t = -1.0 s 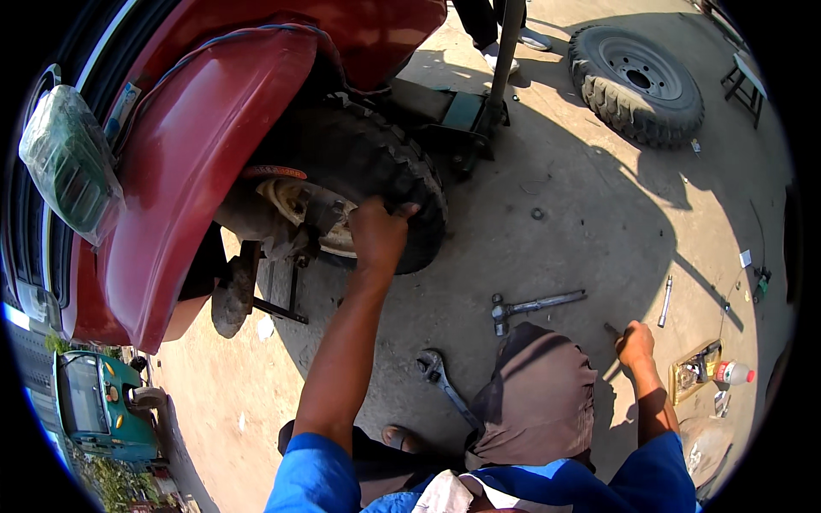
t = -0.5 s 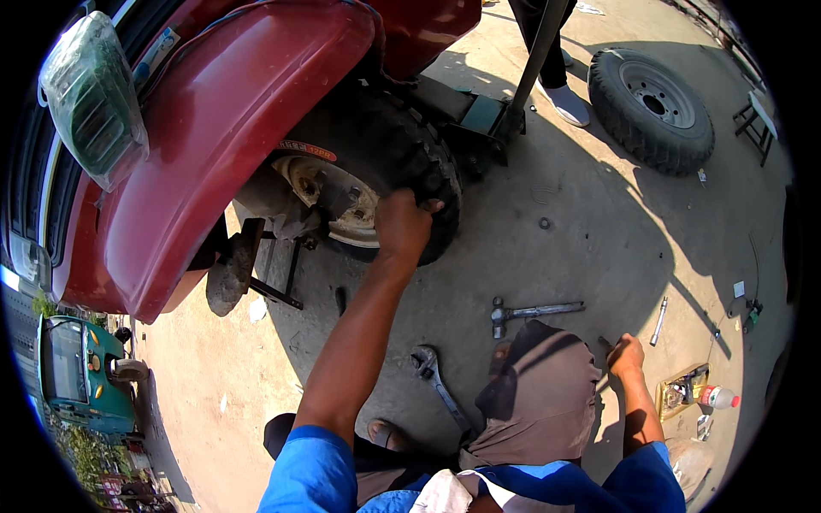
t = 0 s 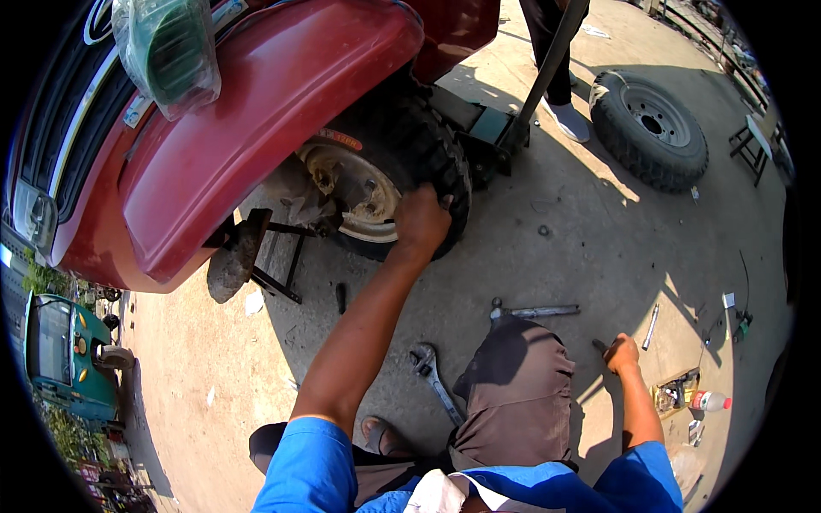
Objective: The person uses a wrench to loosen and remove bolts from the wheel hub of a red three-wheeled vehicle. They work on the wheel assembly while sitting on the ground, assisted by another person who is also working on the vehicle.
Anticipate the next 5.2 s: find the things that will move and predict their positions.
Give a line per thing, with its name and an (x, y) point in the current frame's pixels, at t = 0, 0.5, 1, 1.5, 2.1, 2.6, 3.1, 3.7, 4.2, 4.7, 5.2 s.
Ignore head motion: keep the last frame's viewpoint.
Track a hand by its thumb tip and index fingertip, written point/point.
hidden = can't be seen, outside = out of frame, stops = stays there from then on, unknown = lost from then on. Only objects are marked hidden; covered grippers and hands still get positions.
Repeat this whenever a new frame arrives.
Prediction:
black treaded wheel with rusty cream rim: (381, 176) (380, 178) (375, 179) (385, 173) (399, 169) (394, 170) (385, 176) (329, 220) (298, 255) (296, 247) (296, 240)
left hand: (450, 199)/(430, 202) (464, 215)/(456, 206) (472, 216)/(463, 211) (474, 185)/(472, 177) (444, 115)/(427, 95) (457, 113)/(446, 78) (464, 140)/(458, 125) (426, 232)/(417, 216) (338, 280)/(328, 261) (345, 283)/(343, 273) (352, 293)/(351, 284)
right hand: (612, 351)/(615, 347) (611, 352)/(615, 349) (612, 351)/(617, 347) (611, 360)/(613, 357) (610, 353)/(611, 354) (609, 357)/(613, 356) (610, 353)/(615, 351) (609, 353)/(613, 351) (601, 341)/(614, 339) (615, 343)/(620, 335) (611, 333)/(614, 317)

